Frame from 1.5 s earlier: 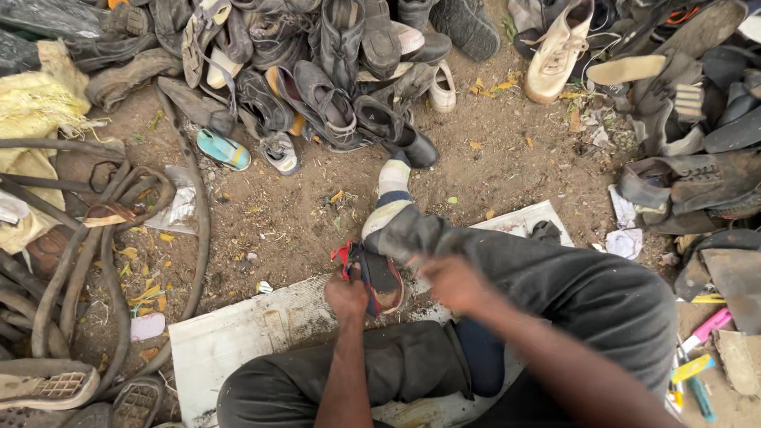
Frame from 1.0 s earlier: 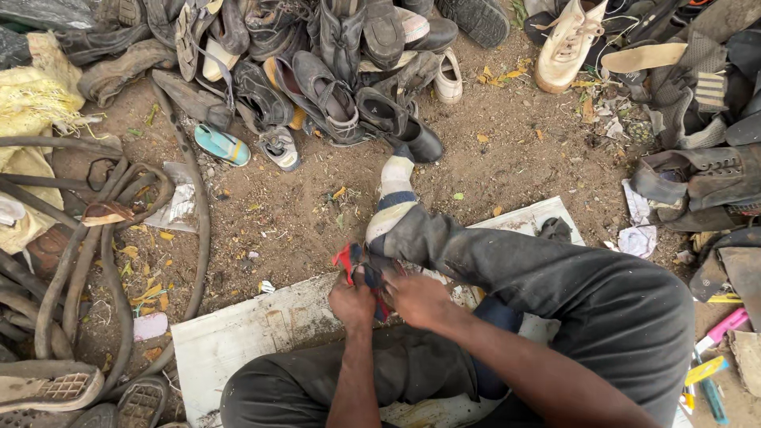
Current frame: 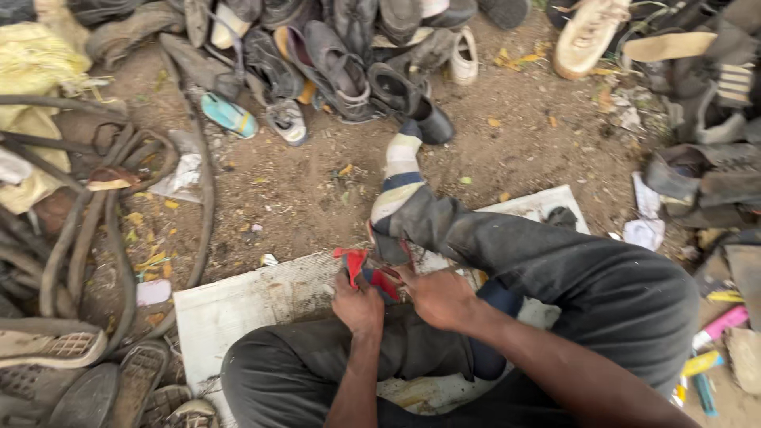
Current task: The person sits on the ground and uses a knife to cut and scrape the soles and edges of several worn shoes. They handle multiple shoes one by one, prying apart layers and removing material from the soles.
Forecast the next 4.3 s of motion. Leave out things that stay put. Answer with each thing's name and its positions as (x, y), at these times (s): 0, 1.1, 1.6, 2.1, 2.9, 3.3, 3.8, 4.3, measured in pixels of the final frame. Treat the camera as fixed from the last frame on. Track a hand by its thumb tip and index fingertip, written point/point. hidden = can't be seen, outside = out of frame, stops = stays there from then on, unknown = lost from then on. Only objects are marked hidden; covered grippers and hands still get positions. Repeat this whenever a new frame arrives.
knife: (390, 275) (431, 283) (424, 308) (429, 320) (402, 319) (399, 308) (393, 256) (414, 296)
red and blue shoe: (366, 273) (345, 354) (697, 194) stops
small white and navy shoe: (287, 121) (287, 121) (287, 121) (287, 121) (287, 121) (278, 106) (331, 231) (352, 248)
red-edged shoe sole: (391, 250) (398, 254) (403, 273) (394, 245) hidden hidden hidden hidden
left hand: (355, 276)/(349, 275) (315, 347)/(311, 347) (406, 264)/(400, 235) (471, 244)/(462, 211) (258, 274)/(243, 268) (300, 130)/(273, 132) (325, 263)/(314, 259) (352, 269)/(340, 259)
right hand: (410, 291)/(402, 274) (456, 302)/(449, 286) (432, 319)/(430, 312) (429, 331)/(429, 325) (425, 333)/(415, 317) (421, 318)/(414, 301) (414, 287)/(413, 268) (425, 314)/(423, 289)

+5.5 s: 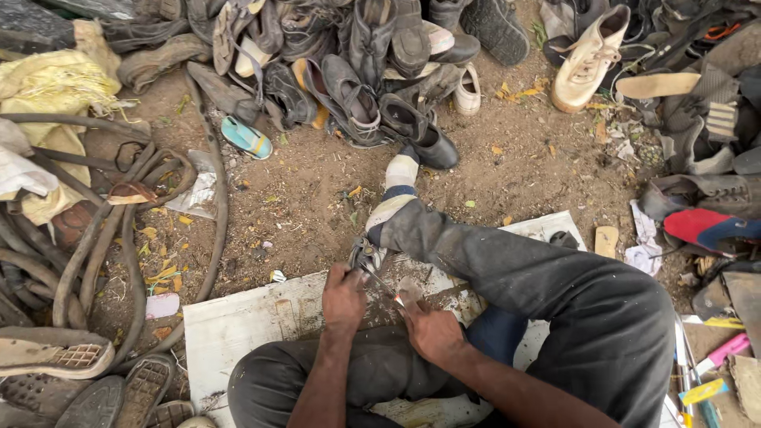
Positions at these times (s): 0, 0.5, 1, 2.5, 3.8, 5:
knife: (388, 291) (392, 298) (386, 297) (396, 304) (416, 302) (401, 295)
small white and navy shoe: (365, 259) (365, 257) (370, 255) (392, 265) (390, 258) (381, 251)
left hand: (358, 280)/(359, 271) (359, 276)/(358, 268) (367, 278)/(368, 268) (393, 269)/(390, 264) (390, 266)/(387, 265) (385, 255)/(386, 254)
right hand: (404, 312)/(404, 292) (405, 316)/(403, 294) (390, 312)/(389, 310) (392, 319)/(394, 326) (420, 314)/(423, 302) (400, 297)/(402, 285)

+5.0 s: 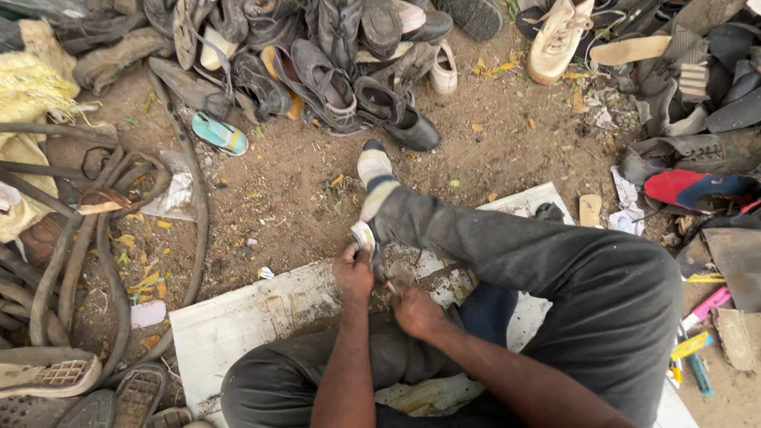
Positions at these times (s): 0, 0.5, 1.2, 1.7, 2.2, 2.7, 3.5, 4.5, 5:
knife: (388, 283) (394, 279) (390, 307) (389, 301) (395, 292) (398, 296) (398, 307) (401, 288) hidden
small white and navy shoe: (364, 241) (355, 252) (347, 261) (348, 258) (354, 238) (352, 247) (350, 254) (337, 254) (348, 270)
small navy shoe sole: hidden hidden hidden hidden hidden hidden (375, 260) (374, 254) (360, 253)
left hand: (368, 245)/(369, 244) (351, 243)/(351, 241) (333, 245)/(335, 244) (331, 247)/(334, 243) (375, 251)/(345, 240) (376, 255)/(361, 257) (354, 253)/(351, 249) (339, 259)/(328, 261) (346, 260)/(340, 268)
right hand: (387, 286)/(388, 274) (398, 291)/(398, 275) (394, 315)/(392, 305) (392, 316)/(396, 302) (395, 302)/(396, 290) (397, 307)/(397, 302) (397, 324)/(400, 312) (417, 316)/(413, 296) (364, 264)/(360, 246)

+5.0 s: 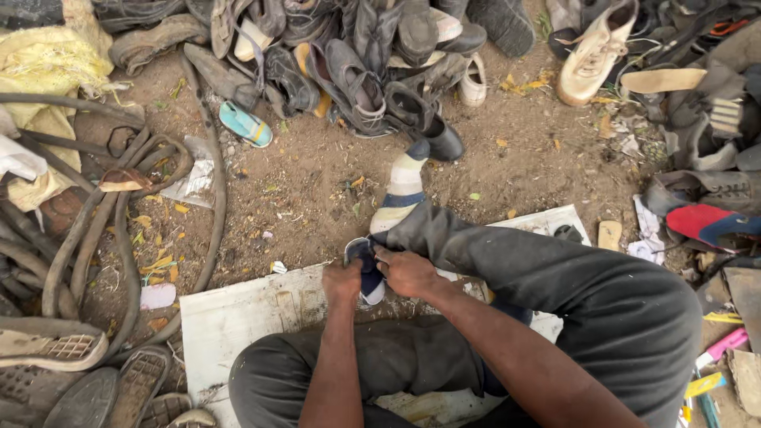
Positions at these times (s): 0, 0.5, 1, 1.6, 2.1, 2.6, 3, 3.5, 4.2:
knife: hidden hidden hidden (414, 304) (413, 277) (407, 289) (413, 289) (424, 239) (383, 277)
small white and navy shoe: (363, 266) (371, 270) (374, 273) (368, 305) (356, 253) (314, 258) (409, 203) hidden hidden
small navy shoe sole: (376, 251) (389, 257) (388, 259) (389, 263) (389, 263) (389, 263) (340, 279) (276, 300) hidden
left hand: (360, 256)/(353, 264) (361, 266)/(356, 268) (364, 279)/(358, 275) (357, 300)/(353, 304) (371, 256)/(353, 251) (336, 257)/(326, 257) (436, 217)/(430, 206) (324, 295)/(322, 293) (379, 138)/(359, 129)
right hand: (380, 262)/(377, 244) (391, 280)/(386, 263) (402, 295)/(396, 276) (421, 322)/(412, 300) (419, 292)/(417, 281) (417, 302)/(412, 285) (420, 295)/(417, 282) (434, 262)/(431, 248) (397, 298)/(395, 281)

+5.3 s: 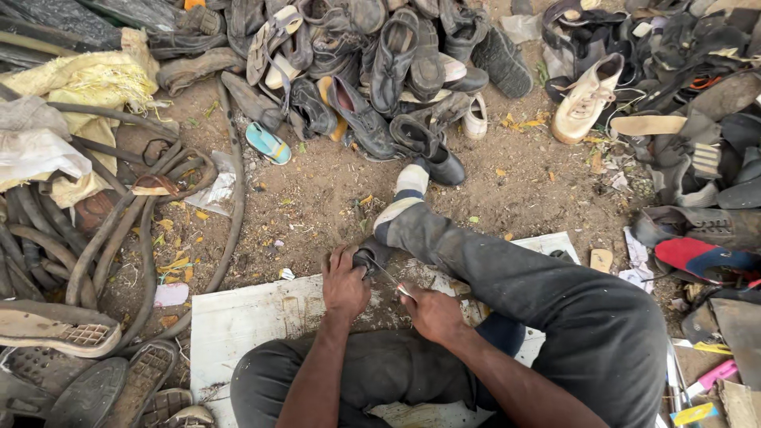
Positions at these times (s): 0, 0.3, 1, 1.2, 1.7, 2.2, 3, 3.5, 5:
knife: (392, 281) (377, 271) (383, 283) (381, 290) (373, 293) (364, 314) (428, 305) (427, 310) (421, 310)
dark gray buckle shoe: (369, 257) (365, 256) (364, 259) (364, 259) (365, 259) (360, 260) (398, 260) (401, 255) (415, 269)
left hand: (366, 281)/(362, 272) (366, 281)/(362, 274) (367, 278)/(358, 270) (367, 276)/(359, 267) (365, 276)/(358, 270) (353, 271)/(347, 255) (410, 269)/(400, 269) (410, 264)/(406, 270) (408, 287)/(409, 281)
right hand: (402, 296)/(401, 278) (387, 292)/(387, 272) (387, 295)/(389, 291) (390, 297)/(384, 299) (377, 306)/(377, 305) (362, 330)/(365, 332) (427, 314)/(427, 321) (423, 321)/(427, 317) (420, 317)/(420, 317)

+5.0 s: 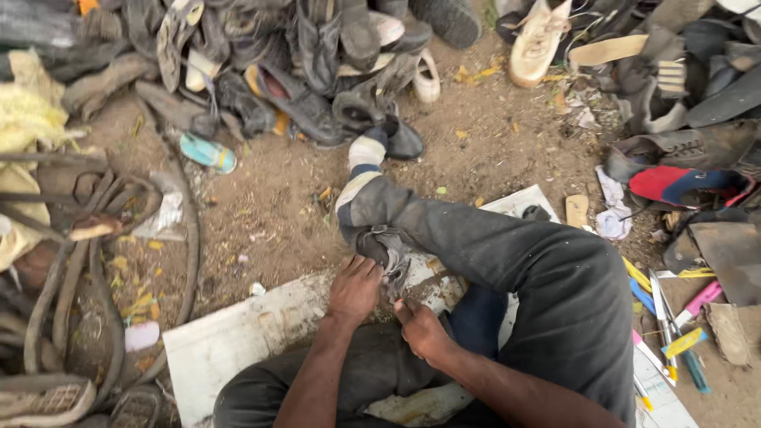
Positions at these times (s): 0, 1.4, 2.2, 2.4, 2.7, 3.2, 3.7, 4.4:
knife: (396, 297) (359, 260) (364, 257) (347, 223) (370, 157) (419, 217) (367, 251) (362, 288)
dark gray buckle shoe: (382, 258) (332, 246) (325, 259) (330, 259) (328, 255) (338, 241) (337, 247) (327, 259)
dark gray-brown insole: hidden hidden hidden hidden (347, 205) (600, 86) stops
left hand: (377, 280)/(377, 272) (331, 244)/(336, 246) (325, 253)/(324, 252) (336, 260)/(337, 270) (344, 258)/(341, 254) (357, 247)/(348, 246) (352, 251)/(350, 251) (333, 257)/(331, 257)
right hand: (396, 306)/(397, 304) (369, 279)/(376, 280) (371, 279)/(382, 276) (353, 249)/(365, 246) (385, 196)/(393, 189) (440, 258)/(441, 257) (368, 261)/(373, 261) (373, 297)/(374, 295)

